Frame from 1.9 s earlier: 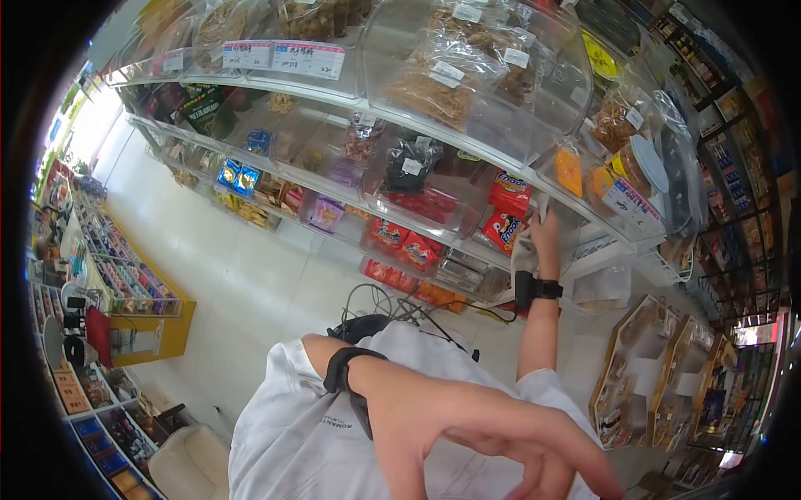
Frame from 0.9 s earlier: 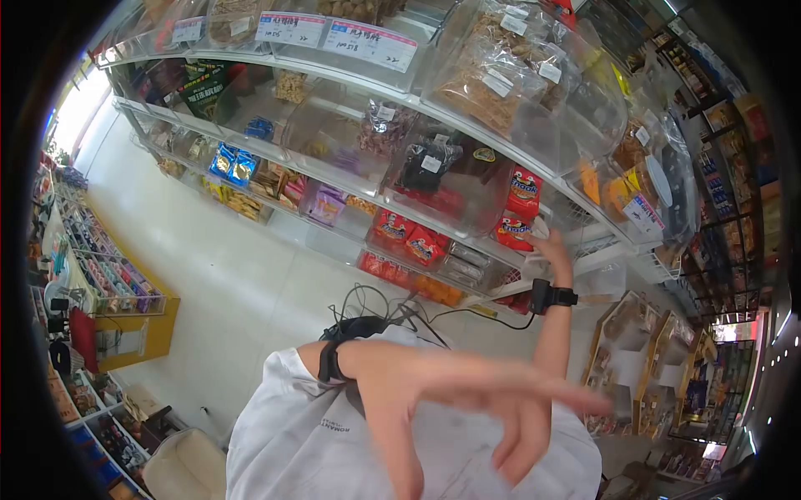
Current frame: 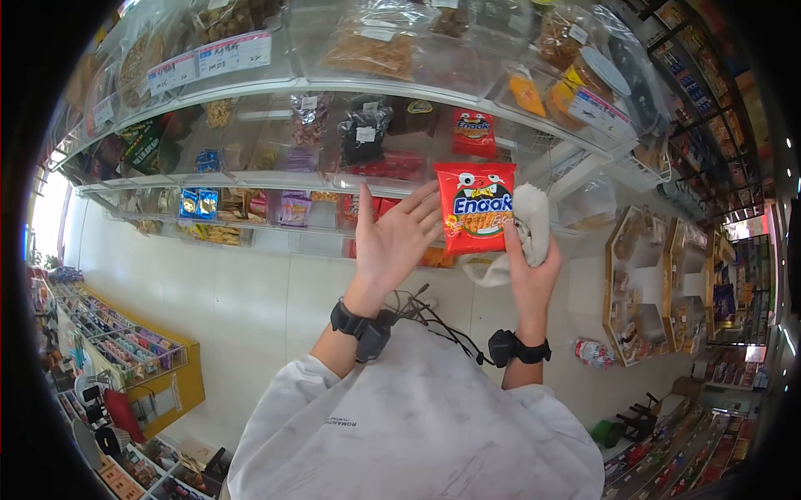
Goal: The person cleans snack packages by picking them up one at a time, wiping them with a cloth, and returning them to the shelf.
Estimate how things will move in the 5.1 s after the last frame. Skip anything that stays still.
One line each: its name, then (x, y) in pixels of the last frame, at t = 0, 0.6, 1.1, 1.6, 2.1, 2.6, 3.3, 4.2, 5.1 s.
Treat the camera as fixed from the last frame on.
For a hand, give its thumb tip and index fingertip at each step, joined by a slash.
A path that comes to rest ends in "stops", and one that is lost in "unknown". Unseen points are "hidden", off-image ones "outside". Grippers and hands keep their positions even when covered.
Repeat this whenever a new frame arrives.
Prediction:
white cleaning cloth: (528, 227) (545, 236) (623, 284) (566, 251) (523, 266) (423, 223) (464, 264) (487, 273) (500, 182)
red Enaak snack packet: (476, 207) (561, 228) (550, 255) (523, 285) (487, 252) (415, 281) (419, 247) (451, 246) (482, 143)
left hand: (369, 183)/(439, 183) (532, 225)/(548, 221) (561, 241)/(559, 243) (541, 256)/(545, 262) (469, 225)/(481, 228) (416, 232)/(437, 238) (378, 213)/(382, 200) (456, 228)/(454, 231) (377, 229)/(390, 227)
right hand: (510, 227)/(516, 216) (538, 256)/(553, 226) (619, 283)/(620, 265) (566, 263)/(564, 248) (525, 250)/(511, 235) (428, 246)/(439, 215) (444, 261)/(449, 244) (482, 247)/(475, 246) (519, 148)/(521, 139)

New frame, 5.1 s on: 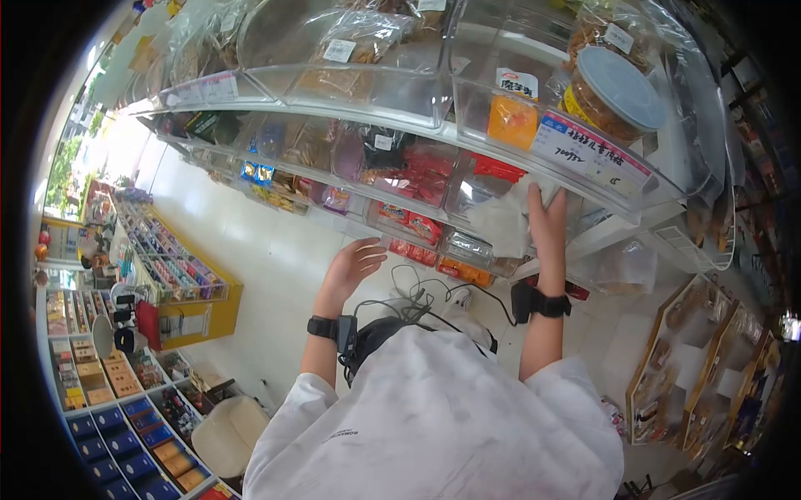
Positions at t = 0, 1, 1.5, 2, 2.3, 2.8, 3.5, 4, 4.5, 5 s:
white cleaning cloth: (503, 220) (467, 361) (449, 369) (455, 383) (447, 387) (417, 400) (417, 390) (463, 384) (456, 393) (429, 364)
red Enaak snack packet: (424, 229) (424, 229) (424, 229) (424, 229) (424, 229) (424, 229) (416, 230) (399, 301) (428, 354) (436, 316)
left hand: (363, 241)/(381, 241) (422, 311)/(430, 311) (448, 376)/(470, 362) (438, 330)/(442, 334) (418, 227)/(424, 231) (417, 228)/(425, 219) (416, 234)/(416, 219) (411, 296)/(418, 289) (432, 346)/(456, 331) (430, 323)/(457, 328)
right hand: (532, 184)/(544, 173) (459, 366)/(476, 364) (413, 413)/(426, 407) (461, 395)/(473, 383) (455, 392)/(468, 385) (428, 403)/(440, 399) (425, 393)/(438, 388) (468, 390)/(484, 378) (424, 374)/(450, 358) (398, 372)/(430, 361)

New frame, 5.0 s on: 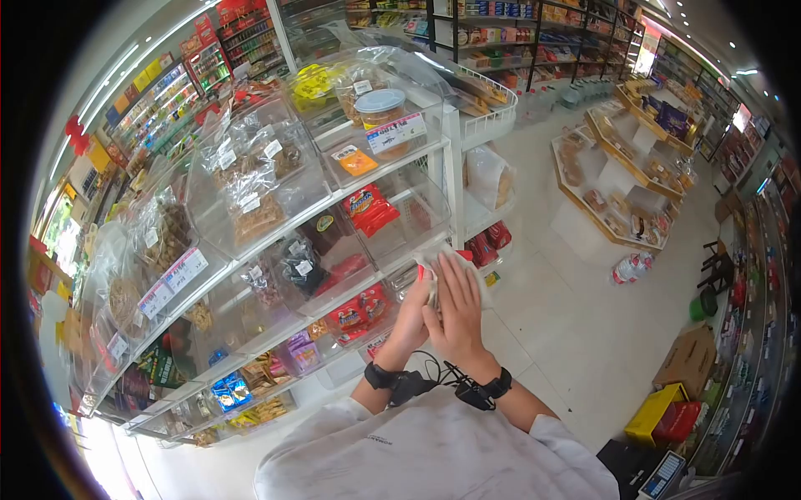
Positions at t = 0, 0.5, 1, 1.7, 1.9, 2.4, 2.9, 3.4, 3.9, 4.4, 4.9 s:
white cleaning cloth: (441, 265) (410, 279) (332, 301) (489, 320) (524, 313) (526, 306) (425, 333) (407, 304) (397, 212) (431, 216) (446, 284)
red Enaak snack packet: (425, 278) (385, 325) (334, 287) (484, 293) (505, 343) (494, 309) (411, 291) (375, 304) (370, 213) stops
left hand: (424, 273)/(441, 267) (363, 280)/(404, 283) (315, 293)/(333, 282) (454, 288)/(478, 290) (502, 300)/(509, 299) (468, 291)/(491, 284) (400, 289)/(405, 283) (351, 288)/(363, 285) (367, 292)/(382, 293) (349, 310)/(352, 308) (371, 306)/(362, 303)
right hand: (437, 293)/(439, 264) (372, 291)/(371, 281) (342, 324)/(333, 295) (471, 350)/(476, 312) (521, 331)/(522, 301) (524, 302)/(510, 289) (446, 330)/(423, 313) (394, 297)/(391, 281) (386, 193)/(387, 184) (426, 204)/(422, 201) (443, 273)/(451, 259)

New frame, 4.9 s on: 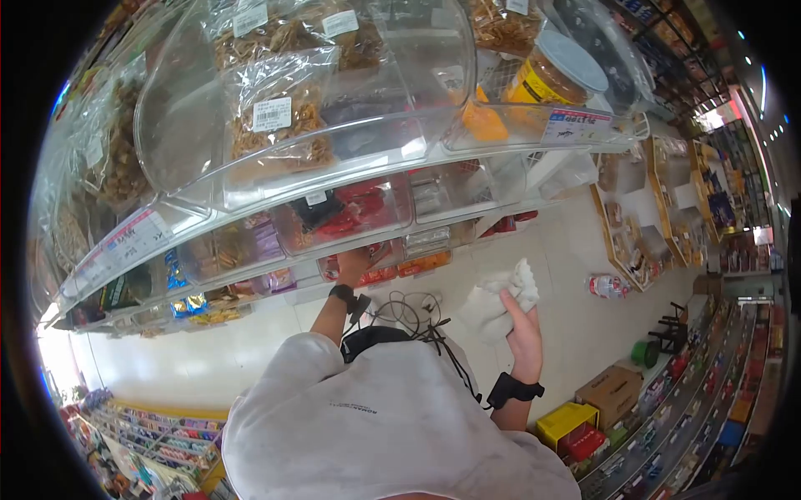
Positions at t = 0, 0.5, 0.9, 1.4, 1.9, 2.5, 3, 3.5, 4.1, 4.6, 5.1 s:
white cleaning cloth: (499, 301) (469, 267) (428, 257) (383, 276) (414, 247) (490, 289) (558, 325) (555, 319) (499, 358) (451, 364) (458, 309)
red Enaak snack packet: (344, 262) (415, 284) (374, 269) (397, 261) (397, 287) (460, 273) (554, 274) (516, 300) (479, 298) (385, 343) (419, 261)
left hand: (374, 246)/(363, 238) (406, 280)/(405, 277) (346, 252)/(361, 236) (404, 280)/(414, 257) (398, 272)/(418, 262) (419, 255)/(448, 240) (545, 277)/(553, 268) (510, 292)/(530, 283) (467, 300)/(474, 291) (344, 340)/(366, 314) (324, 340)/(331, 314)
right hand: (505, 292)/(513, 270) (470, 265)/(463, 249) (398, 270)/(400, 244) (388, 285)/(385, 243) (406, 253)/(403, 234) (507, 260)/(489, 240) (550, 333)/(569, 298) (555, 337)/(555, 315) (499, 364)/(497, 350) (436, 355)/(426, 328) (453, 277)/(452, 269)

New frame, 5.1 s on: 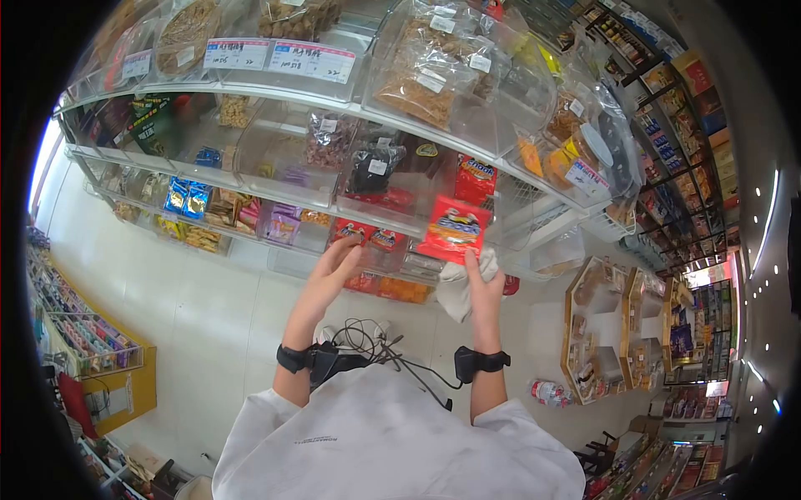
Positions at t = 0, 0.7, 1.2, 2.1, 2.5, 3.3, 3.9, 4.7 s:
white cleaning cloth: (462, 285) (486, 208) (488, 220) (511, 263) (449, 246) (525, 309) (574, 330) (572, 302)
red Enaak snack packet: (454, 230) (468, 185) hidden hidden (477, 185) stops
red Enaak snack packet: (352, 234) (352, 234) (352, 234) (368, 243) (426, 245) (506, 297) (563, 323) (534, 315)
left hand: (356, 247)/(363, 239) (368, 233)/(371, 235) (364, 243)/(361, 238) (374, 255)/(373, 250) (433, 253)/(441, 241) (522, 285)/(515, 282) (567, 333)/(567, 304) (554, 302)/(544, 302)
right hand: (472, 253)/(469, 253) (496, 184)/(499, 177) (493, 199)/(492, 193) (520, 254)/(518, 250) (454, 256)/(465, 230) (522, 315)/(520, 299) (569, 334)/(569, 324) (563, 314)/(573, 301)

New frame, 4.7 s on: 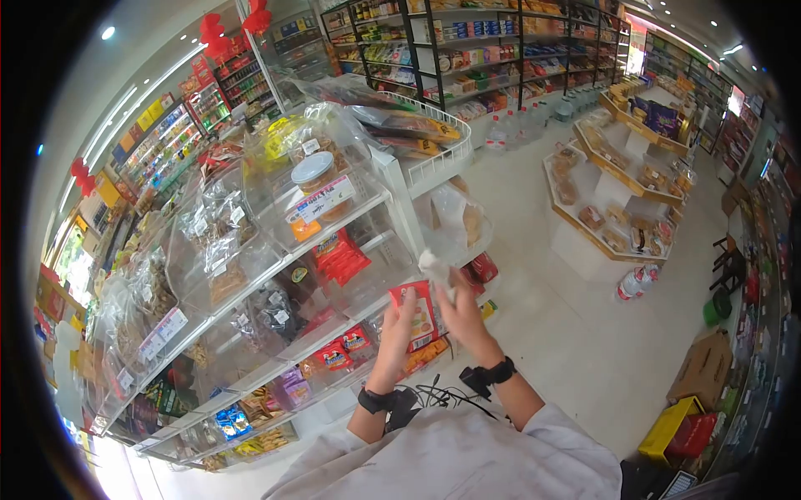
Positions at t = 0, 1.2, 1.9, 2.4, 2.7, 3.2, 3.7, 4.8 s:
white cleaning cloth: (436, 270) (460, 301) (469, 303) (462, 312) (464, 313) (398, 329) (345, 353) (315, 357)
red Enaak snack packet: (416, 314) (423, 318) (430, 325) (420, 314) (423, 318) (404, 299) (349, 305) (275, 362)
left hand: (408, 292)/(418, 294) (423, 307)/(429, 301) (432, 315)/(435, 306) (410, 292)/(411, 294) (417, 295)/(414, 291) (391, 311)/(399, 290) (326, 318)/(356, 304) (258, 356)/(278, 349)
right hand: (436, 287)/(438, 267) (453, 305)/(449, 300) (460, 306)/(458, 299) (455, 307)/(450, 295) (448, 317)/(447, 306) (393, 346)/(395, 312) (353, 360)/(343, 324) (306, 362)/(306, 351)

